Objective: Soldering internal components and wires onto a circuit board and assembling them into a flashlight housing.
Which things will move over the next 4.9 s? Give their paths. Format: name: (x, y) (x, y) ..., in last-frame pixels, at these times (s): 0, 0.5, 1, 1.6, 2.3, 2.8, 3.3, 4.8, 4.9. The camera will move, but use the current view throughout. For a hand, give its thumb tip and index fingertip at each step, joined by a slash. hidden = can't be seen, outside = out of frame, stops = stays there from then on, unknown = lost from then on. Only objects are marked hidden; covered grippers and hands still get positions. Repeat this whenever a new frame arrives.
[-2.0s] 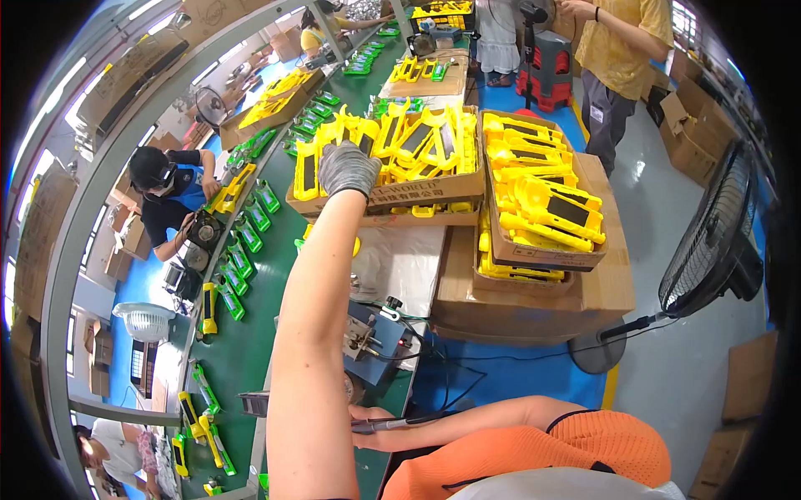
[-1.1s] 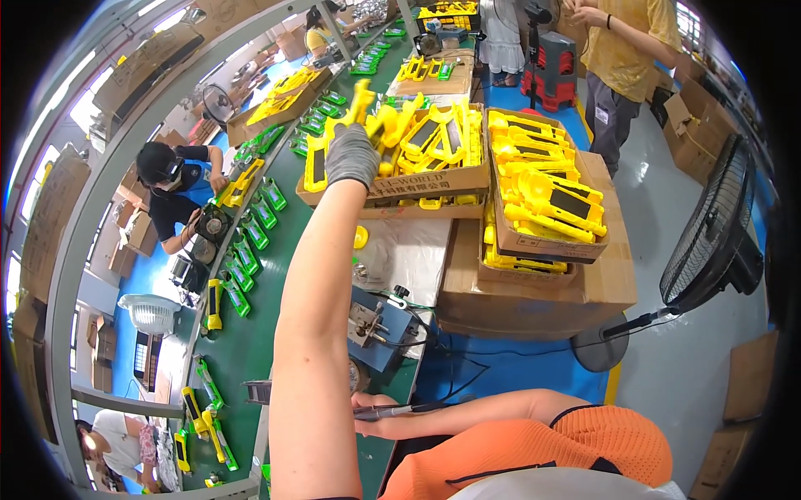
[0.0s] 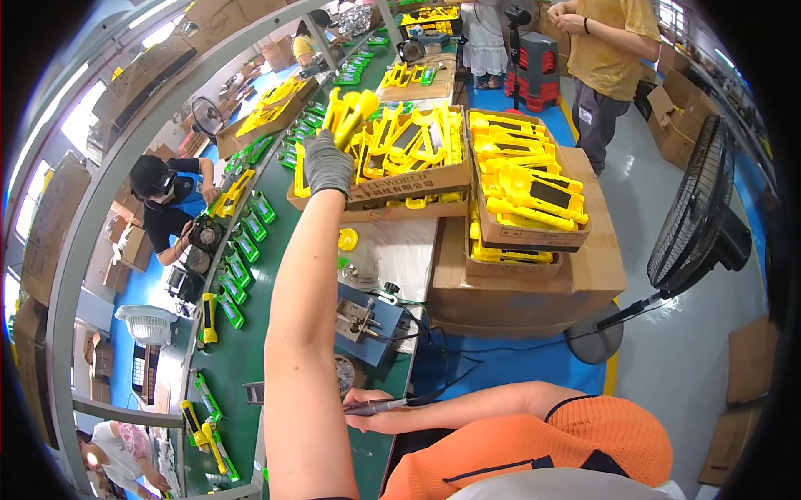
bunch of yellow flashlight shells: (344, 119) (304, 156) (219, 475) (285, 445) (274, 452) (288, 447) (282, 457) stops
yellow flashlight shell with black panel: hidden hidden hidden hidden (312, 469) (312, 469) (327, 458) (315, 468) (315, 468)
left hand: (339, 152)/(329, 136) (317, 192)/(285, 164) outside/(227, 498) (283, 478)/(268, 466) (264, 474)/(254, 464) (268, 455)/(256, 446) (340, 470)/(335, 456) outside outside
right hand: (345, 422)/(345, 413) (354, 413)/(354, 407) (354, 410)/(356, 403) (367, 400)/(367, 392) stops

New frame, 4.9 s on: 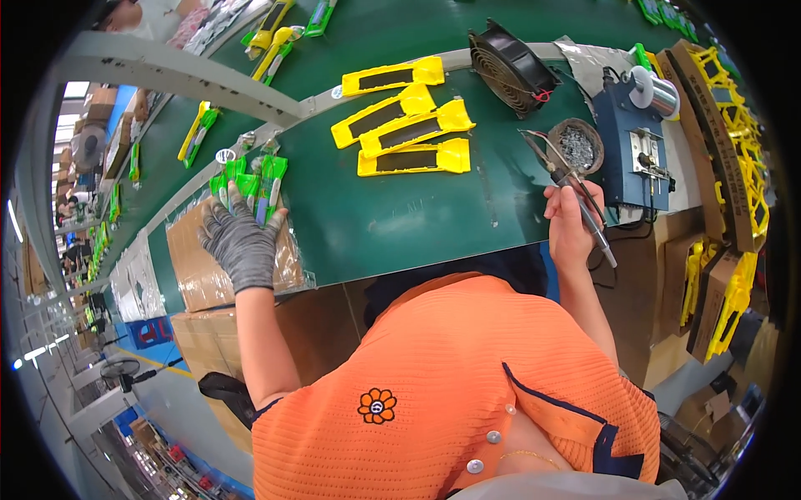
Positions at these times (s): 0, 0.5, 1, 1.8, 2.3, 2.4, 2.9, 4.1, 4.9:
soldering iron with solder feed tube: (576, 200) (576, 208) (575, 210) (565, 183) (553, 186) (550, 219) (523, 226) (512, 228) (513, 228)
yellow flashlight shell with black panel: (413, 159) (433, 168) (422, 156) stops
green flashlight housing with circuit board: (320, 16) (320, 16) outside (434, 224) (414, 197) (417, 196) (422, 199) stops
pair of green flashlight housings: (259, 190) (253, 208) stops
left hand: (276, 212)/(233, 185) (419, 187)/(428, 164) (358, 4)/outside (413, 248)/(424, 209) (398, 216)/(409, 192) (414, 220)/(420, 204) (415, 209)/(419, 198) (412, 202)/(416, 193) (410, 202)/(416, 193)
right hand: (567, 191)/(572, 183) (565, 196)/(572, 188) (564, 201)/(572, 195) (554, 176)/(556, 165) (547, 188)/(553, 171) (546, 226)/(553, 209) (514, 228)/(521, 218) (493, 233)/(499, 220) (494, 231)/(502, 220)

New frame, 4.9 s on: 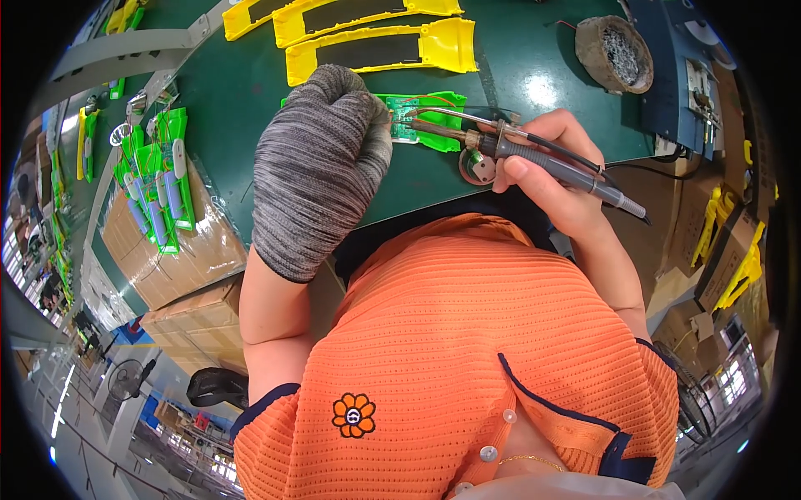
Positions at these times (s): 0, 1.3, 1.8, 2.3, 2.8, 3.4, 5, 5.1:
soldering iron with solder feed tube: (538, 160) (541, 151) (537, 153) (560, 157) (655, 178) (642, 154) (668, 174) (666, 167)
right hand: (509, 163)/(519, 145) (516, 152)/(526, 139) (513, 154)/(520, 141) (541, 154)/(549, 139) (644, 153)/(651, 152) (652, 157)/(650, 147) (655, 145)/(655, 140) (658, 147)/(659, 141)

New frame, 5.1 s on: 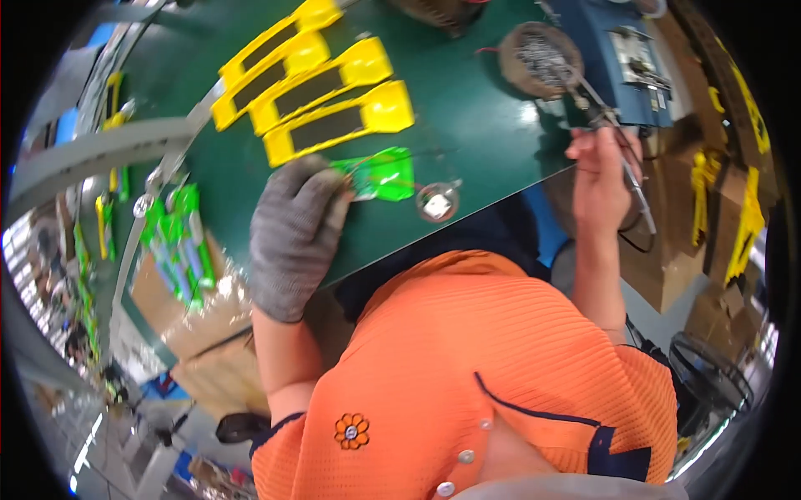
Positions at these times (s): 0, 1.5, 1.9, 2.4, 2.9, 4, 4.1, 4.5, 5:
soldering iron with solder feed tube: (616, 147) (488, 117) (476, 117) (472, 116) (473, 114) (574, 124) (600, 139) (585, 144) (476, 121)
yellow flashlight shell with black panel: (338, 125) (389, 129) (401, 128) (402, 127) (403, 127) (407, 126) (404, 128) (409, 123) (401, 127)
green flashlight housing with circuit board: (350, 179) (333, 188) stops
left hand: (343, 196)/(341, 181) (326, 155)/(326, 143) (339, 148)/(337, 141) (340, 147)/(337, 139) (339, 146)/(337, 140) (338, 143)/(335, 140) (334, 147)/(332, 144) (341, 143)/(336, 138) (342, 144)/(336, 139)
right hand: (602, 131)/(602, 125) (466, 119)/(469, 105) (453, 123)/(458, 117) (442, 125)/(447, 119) (445, 121)/(450, 114) (566, 123)/(568, 113) (587, 130)/(589, 120) (579, 144)/(585, 127) (448, 128)/(455, 119)

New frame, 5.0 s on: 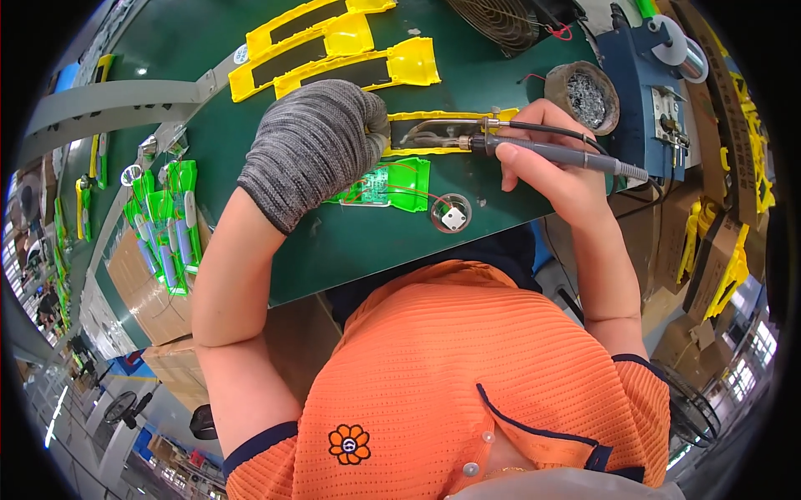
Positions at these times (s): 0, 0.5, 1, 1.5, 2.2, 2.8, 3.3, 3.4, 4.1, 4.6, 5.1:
soldering iron with solder feed tube: (532, 150) (521, 145) (579, 152) (639, 193) (528, 157) (528, 153) (525, 155) (523, 154) (524, 155) (529, 154) (539, 152)
right hand: (504, 150)/(509, 141) (491, 147)/(496, 139) (561, 148)/(563, 137) (624, 183)/(635, 178) (503, 160)/(509, 148) (503, 155)/(509, 146) (501, 157)/(508, 148) (500, 157)/(507, 148) (502, 157)/(508, 148) (504, 158)/(511, 149) (516, 154)/(520, 145)

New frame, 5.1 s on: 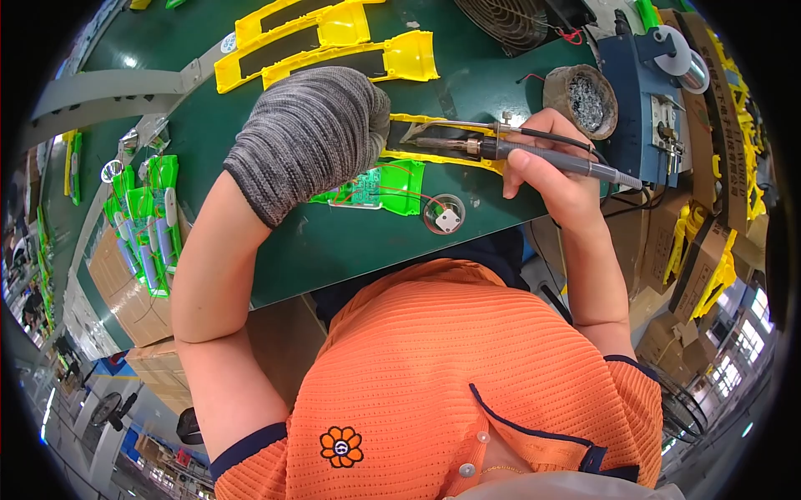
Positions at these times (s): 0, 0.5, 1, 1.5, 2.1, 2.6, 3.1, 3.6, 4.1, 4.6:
soldering iron with solder feed tube: (536, 155) (553, 176) (552, 181) (545, 180) (570, 192) (566, 180) (564, 173) (574, 173) (569, 167) (602, 180)
left hand: (374, 137)/(371, 129) (376, 136)/(370, 129) (364, 139)/(366, 124) (407, 179)/(416, 165) (422, 149)/(425, 140) (418, 146)/(416, 138) (427, 147)/(424, 137) (430, 147)/(424, 136) (423, 144)/(419, 136) (429, 142)/(423, 134)
right hand: (513, 156)/(517, 146) (543, 176)/(546, 164) (545, 183)/(548, 171) (549, 175)/(542, 166) (550, 192)/(557, 178) (543, 185)/(549, 170) (542, 177)/(548, 163) (548, 177)/(551, 162) (539, 171)/(543, 157) (577, 179)/(583, 163)

